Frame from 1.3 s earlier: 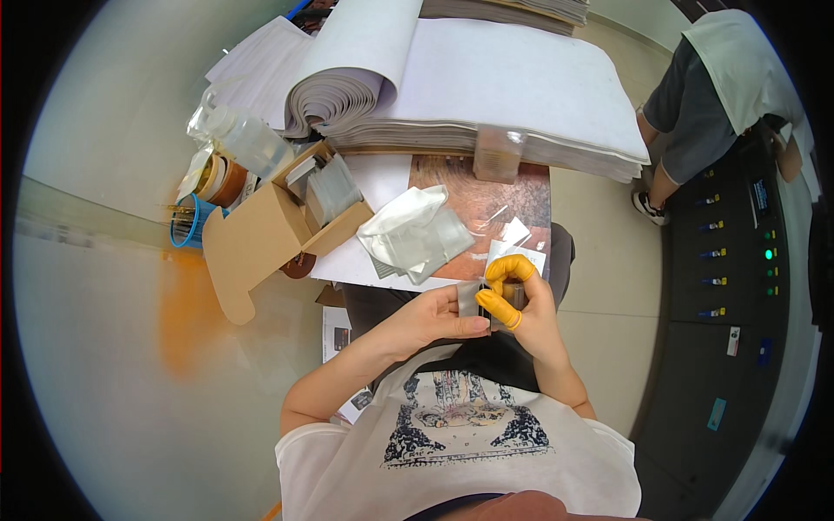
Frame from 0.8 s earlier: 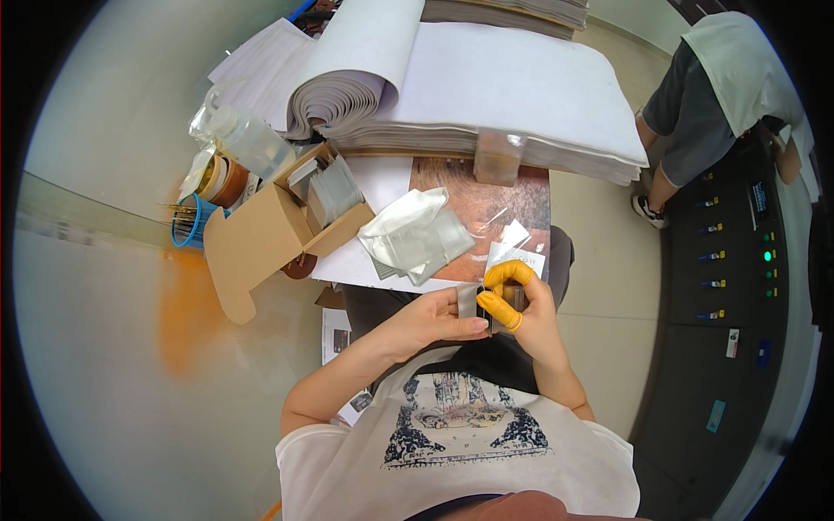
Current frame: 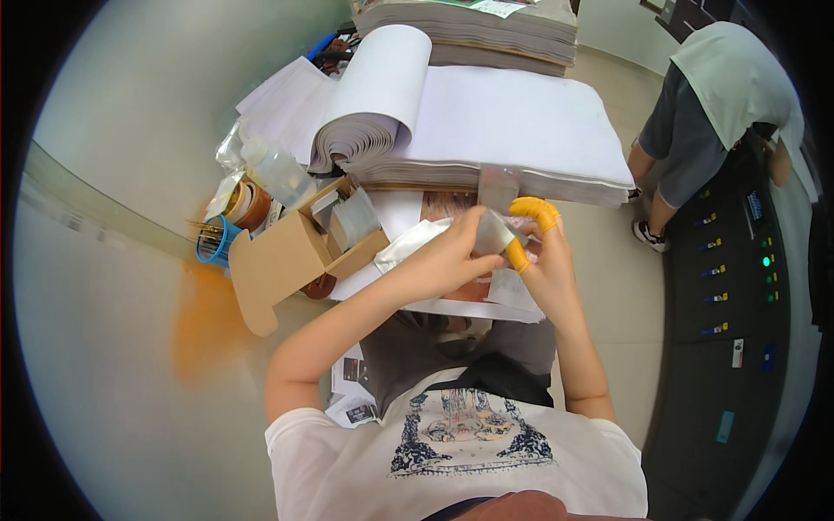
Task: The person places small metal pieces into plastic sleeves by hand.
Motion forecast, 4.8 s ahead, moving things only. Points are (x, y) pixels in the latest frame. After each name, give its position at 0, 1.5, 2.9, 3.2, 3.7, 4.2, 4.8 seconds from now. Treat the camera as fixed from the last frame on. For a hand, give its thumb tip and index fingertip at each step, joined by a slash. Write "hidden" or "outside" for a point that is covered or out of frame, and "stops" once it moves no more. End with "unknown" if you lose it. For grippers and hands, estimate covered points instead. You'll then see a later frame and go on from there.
stack of sleeved metal pieces: (494, 234) (496, 192) stops
stack of sleeved metal pieces: (326, 208) (326, 208) (328, 237) (336, 245) (472, 267) (488, 288) (478, 292)
left hand: (498, 261)/(483, 218) (476, 216)/(481, 176) (310, 233)/(314, 230) (305, 228)/(310, 222) (455, 256)/(459, 245) (480, 312)/(474, 258) (484, 323)/(465, 258)
right hand: (509, 243)/(518, 211) (503, 213)/(518, 193) (494, 273)/(501, 240) (455, 286)/(464, 243) (482, 291)/(490, 268) (487, 295)/(495, 281) (482, 301)/(494, 288)

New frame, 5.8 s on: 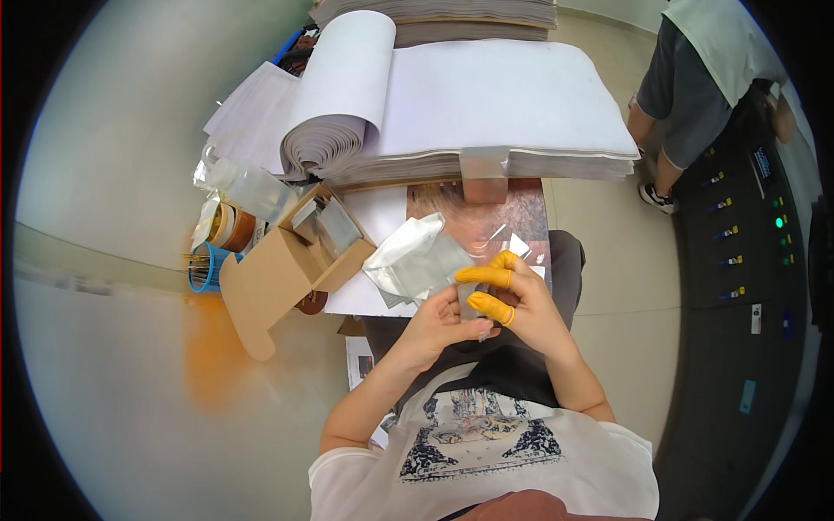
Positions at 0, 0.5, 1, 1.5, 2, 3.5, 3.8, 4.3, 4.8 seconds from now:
right hand: (474, 304)/(469, 278) (476, 308)/(468, 278) (477, 307)/(470, 277) (476, 299)/(469, 276) (480, 292)/(473, 270) (483, 294)/(482, 264) (481, 304)/(482, 272) stops

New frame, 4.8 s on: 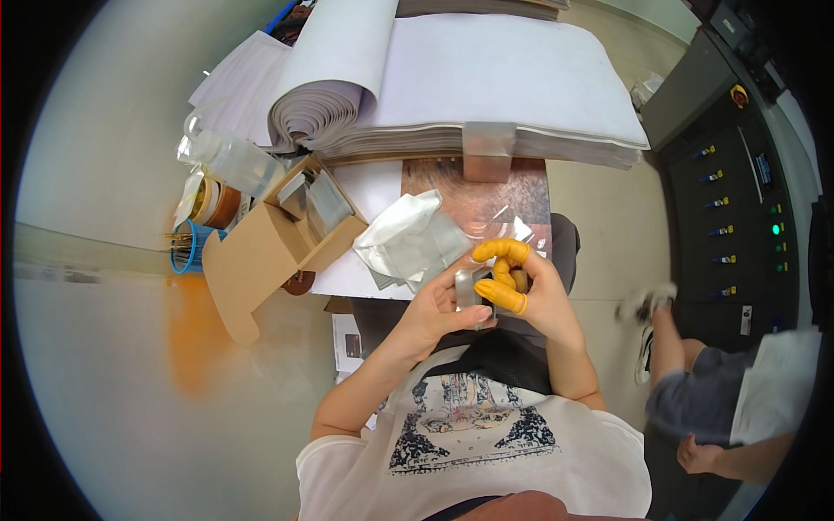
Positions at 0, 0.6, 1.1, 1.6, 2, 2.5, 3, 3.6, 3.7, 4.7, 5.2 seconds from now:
right hand: (481, 289)/(481, 255) (484, 293)/(484, 260) (487, 295)/(486, 260) (489, 290)/(489, 258) (489, 291)/(489, 263) (491, 287)/(489, 267) (507, 279)/(505, 262) (480, 289)/(491, 256) (481, 288)/(491, 257) (490, 287)/(493, 258) (490, 286)/(496, 259)

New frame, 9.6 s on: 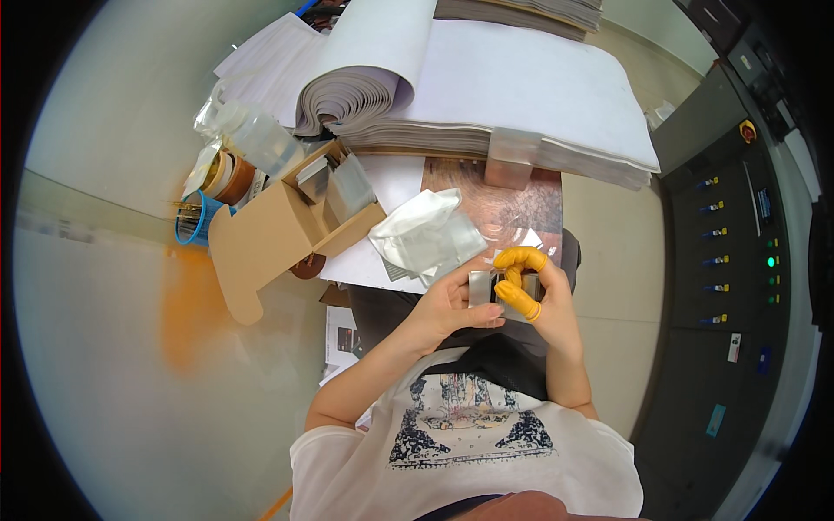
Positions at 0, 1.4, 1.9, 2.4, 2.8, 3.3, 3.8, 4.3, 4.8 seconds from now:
right hand: (500, 286)/(504, 265) (497, 290)/(503, 265) (493, 292)/(501, 261) (504, 280)/(505, 253) (492, 289)/(501, 251) (492, 290)/(501, 247) (496, 287)/(505, 244) stops

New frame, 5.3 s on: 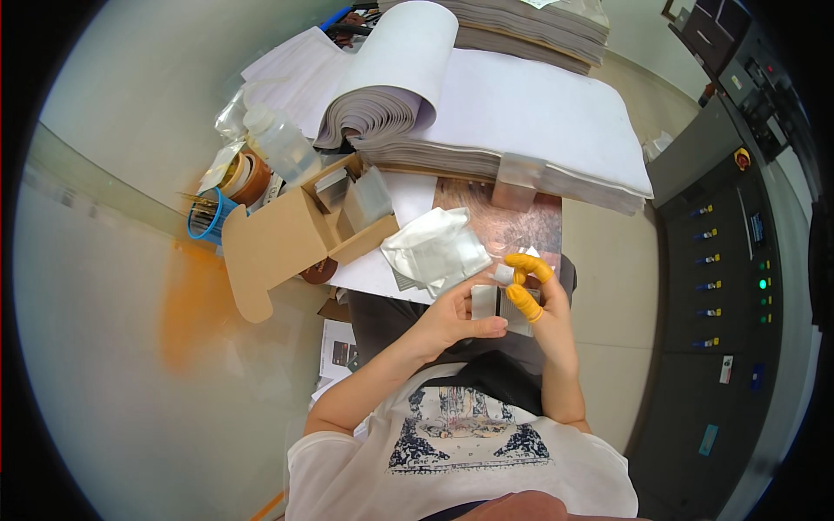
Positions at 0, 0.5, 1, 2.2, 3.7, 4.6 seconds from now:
stack of sleeved metal pieces: (502, 307) (501, 309) (499, 299) (520, 185) stops
stack of sleeved metal pieces: (334, 188) (334, 188) (334, 188) (334, 188) (342, 215) (408, 265)
left hand: (502, 326)/(503, 276) (504, 325)/(502, 276) (503, 321)/(501, 273) (469, 207)/(470, 170) (349, 216)/(346, 208) (365, 241)/(365, 234)
right hand: (503, 296)/(511, 264) (521, 285)/(511, 267) (523, 295)/(518, 265) (520, 213)/(550, 171) (532, 240)/(563, 201) (422, 300)/(429, 250)

